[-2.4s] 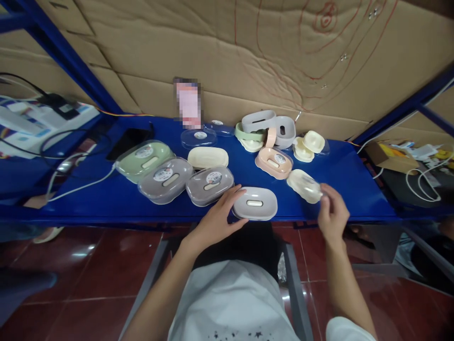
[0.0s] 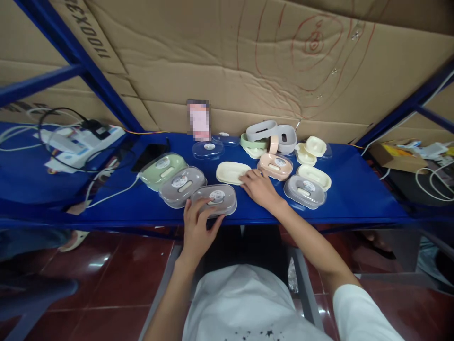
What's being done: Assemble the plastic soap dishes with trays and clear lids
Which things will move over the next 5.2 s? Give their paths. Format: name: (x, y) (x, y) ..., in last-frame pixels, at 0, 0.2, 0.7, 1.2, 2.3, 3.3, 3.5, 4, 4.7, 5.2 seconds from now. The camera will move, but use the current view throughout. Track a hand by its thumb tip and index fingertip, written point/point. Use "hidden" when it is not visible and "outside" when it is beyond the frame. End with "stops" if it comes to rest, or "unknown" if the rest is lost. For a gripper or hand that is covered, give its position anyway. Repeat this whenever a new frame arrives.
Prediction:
gray soap dish with clear lid: (214, 200) (218, 192) (223, 182) stops
cream oval tray: (233, 172) (256, 183) (263, 189) (263, 195) (249, 211) (251, 203) (251, 202) (251, 202) (252, 201) hidden
gray slotted soap dish: (284, 138) (284, 138) (284, 138) (284, 138) (258, 200) (251, 204) stops
clear lid with sticker: hidden hidden hidden hidden hidden hidden hidden hidden (263, 196) (253, 197)
left hand: (220, 213)/(215, 210) (223, 205)/(222, 198) (256, 211)/(261, 202) (253, 208)/(258, 202) (241, 219)/(242, 199) (241, 219)/(244, 210) (242, 220)/(244, 211) (241, 218)/(245, 210) (242, 215)/(240, 191) (242, 214)/(241, 194)
right hand: (241, 184)/(239, 179) (264, 196)/(261, 192) (325, 157)/(324, 154) (312, 160)/(307, 158) (279, 219)/(266, 212) (264, 221)/(255, 214) (276, 218)/(267, 207) (300, 155)/(299, 153) (276, 190)/(268, 183) (255, 211)/(250, 184)

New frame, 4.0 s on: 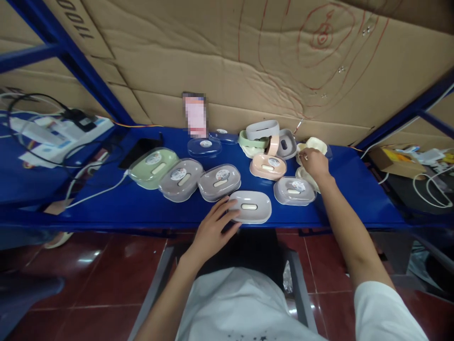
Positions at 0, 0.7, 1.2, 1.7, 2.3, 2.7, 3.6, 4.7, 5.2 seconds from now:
gray slotted soap dish: (250, 207) (250, 206) (250, 205) (250, 206) (254, 201) (254, 201) (260, 201) (270, 187) (270, 187)
clear lid with sticker: hidden (261, 198) (249, 199) (249, 203) (254, 198) (255, 198) (261, 197) (271, 183) (271, 183)
clear lid with sticker: (204, 146) (204, 146) (204, 146) (204, 146) (204, 146) (204, 146) (214, 151) (278, 207) (226, 215)
cream oval tray: (306, 177) (306, 177) (306, 177) (306, 177) (306, 177) (306, 177) (306, 177) (339, 192) (254, 224)
left hand: (237, 222)/(242, 214) (238, 218)/(236, 194) (238, 218)/(238, 197) (240, 220)/(240, 199) (247, 214)/(241, 191) (243, 213)/(242, 191) (217, 162)/(213, 145) (276, 219)/(278, 199) (226, 232)/(225, 211)
right hand: (300, 156)/(299, 154) (275, 194)/(267, 186) (252, 216)/(248, 187) (250, 223)/(247, 197) (256, 215)/(254, 194) (258, 216)/(256, 193) (260, 214)/(260, 195) (343, 212)/(342, 206) (271, 246)/(264, 239)

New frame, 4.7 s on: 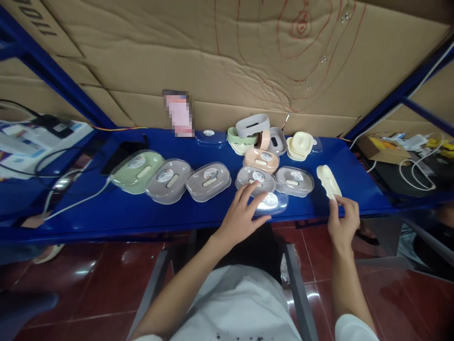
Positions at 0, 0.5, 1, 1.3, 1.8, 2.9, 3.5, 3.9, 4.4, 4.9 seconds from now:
clear lid with sticker: (268, 202) (216, 213) (228, 206) (211, 201) (202, 200) (202, 200) (202, 200) (201, 200) (196, 202) (213, 195)
cream oval tray: (329, 183) (245, 221) (263, 209) (251, 213) (246, 208) (240, 211) (243, 224) (241, 209) (241, 209) (235, 206)
gray slotted soap dish: (277, 141) (277, 141) (277, 141) (277, 141) (281, 140) hidden (245, 208) (238, 210) (240, 210) (235, 207)
left hand: (267, 214)/(268, 194) (218, 231)/(215, 210) (231, 219)/(228, 200) (213, 215)/(210, 194) (232, 226)/(237, 220) (237, 226)/(239, 216) (237, 225)/(234, 215) (224, 224)/(224, 206) (198, 221)/(198, 201) (205, 216)/(206, 197)
right hand: (333, 202)/(332, 196) (263, 241)/(256, 235) (276, 229)/(269, 223) (267, 231)/(257, 224) (282, 149)/(281, 149) unknown

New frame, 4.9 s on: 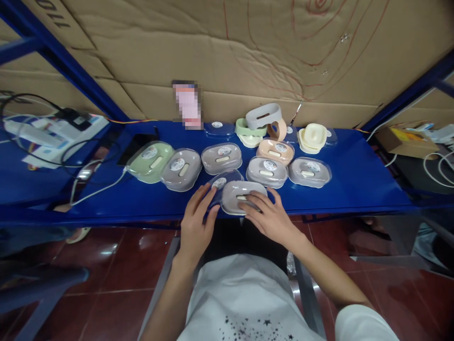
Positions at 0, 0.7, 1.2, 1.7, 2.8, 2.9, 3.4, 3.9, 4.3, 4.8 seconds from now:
clear lid with sticker: (222, 186) (245, 194) (248, 199) (308, 208) (348, 171) stops
gray slotted soap dish: (244, 198) (244, 198) (249, 204) (308, 212) (343, 173) stops
cream oval tray: (314, 135) (314, 135) (314, 135) (314, 135) (314, 133) (312, 133) (243, 188) (230, 194) (232, 200) (230, 198)
peach slotted soap dish: (278, 130) (278, 130) (278, 130) (278, 130) (278, 130) (278, 130) (278, 130) (280, 128) (256, 167) (233, 198)
left hand: (215, 207)/(216, 188) (240, 212)/(247, 196) (244, 217)/(246, 200) (282, 224)/(288, 205) (241, 198)/(243, 189) (241, 199)/(244, 189) (236, 211)/(240, 197) (223, 210)/(228, 204) (222, 213)/(221, 205) (220, 213)/(221, 193)
right hand: (249, 214)/(239, 205) (262, 212)/(259, 193) (260, 217)/(258, 198) (307, 227)/(320, 211) (303, 144)/(313, 144) (307, 140)/(318, 144) (260, 217)/(264, 207) (280, 123)/(287, 125) (274, 176)/(267, 172) (246, 223)/(238, 203)

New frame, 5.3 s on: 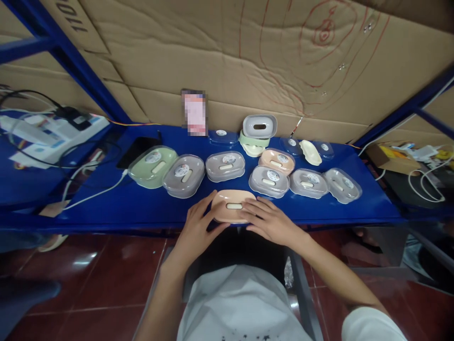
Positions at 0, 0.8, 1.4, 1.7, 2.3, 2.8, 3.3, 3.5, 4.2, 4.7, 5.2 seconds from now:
peach slotted soap dish: (235, 206) (238, 208) (238, 209) (236, 211) (237, 211) (224, 192) (226, 173) (223, 176) stops
clear lid with sticker: (292, 146) (286, 145) (239, 204) (237, 206) (237, 207) (224, 188) (225, 169) stops
gray slotted soap dish: (260, 126) (260, 126) (260, 126) (260, 126) (260, 126) (260, 126) (260, 126) (269, 125) (229, 205) (223, 205) (232, 204)
cream oval tray: (253, 150) (253, 150) (253, 150) (253, 150) (253, 150) (253, 150) (253, 150) (253, 150) (251, 150) (273, 133) (238, 219)
left hand: (225, 221)/(226, 203) (227, 221)/(228, 202) (230, 222)/(221, 194) (229, 222)/(223, 197) (229, 223)/(223, 197) (217, 206)/(212, 188) (225, 191)/(221, 172) (230, 201)/(215, 176) (221, 225)/(217, 212) (209, 227)/(203, 211) (222, 223)/(218, 202)
right hand: (251, 223)/(241, 211) (280, 150)/(288, 140) (248, 226)/(236, 205) (247, 226)/(234, 208) (247, 226)/(231, 212) (250, 184)/(241, 164) (270, 124)/(275, 123) (281, 137)/(280, 131) (247, 156)/(250, 152) (278, 144)/(276, 147) (256, 217)/(254, 209)

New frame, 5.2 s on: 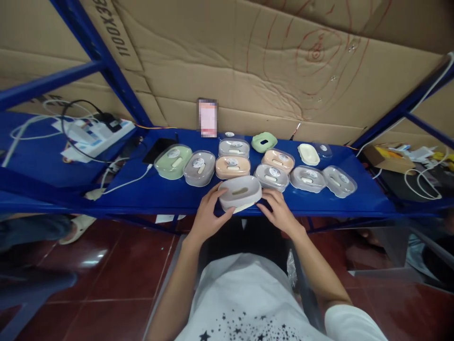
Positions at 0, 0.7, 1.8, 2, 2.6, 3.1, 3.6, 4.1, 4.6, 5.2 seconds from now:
gray slotted soap dish: (240, 192) (241, 195) (231, 200) (235, 198) (243, 193) (241, 194) stops
cream oval tray: (245, 206) (241, 195) hidden hidden (243, 192) (241, 194) (241, 193) hidden hidden hidden
green slotted soap dish: (264, 142) (264, 142) (254, 178) (250, 184) (261, 164) (268, 137) (284, 139) stops
clear lid with sticker: (231, 135) (231, 135) (231, 135) (231, 135) (231, 135) (231, 135) (244, 137) (246, 177) (239, 188) (239, 189)
left hand: (231, 207)/(228, 190) (234, 210)/(233, 194) (243, 214)/(227, 187) (242, 210)/(237, 196) (237, 203)/(229, 181) (233, 210)/(233, 197) (233, 208)/(233, 197) (229, 208)/(218, 177) (228, 208)/(226, 183) (231, 206)/(224, 183)
right hand: (260, 204)/(258, 198) (254, 207)/(248, 198) (280, 172)/(274, 176) (272, 181)/(265, 173) (268, 183)/(262, 175) (263, 143)/(264, 139) (249, 149)/(248, 137) (260, 194)/(251, 177) (250, 208)/(242, 191) (282, 170)/(275, 160)

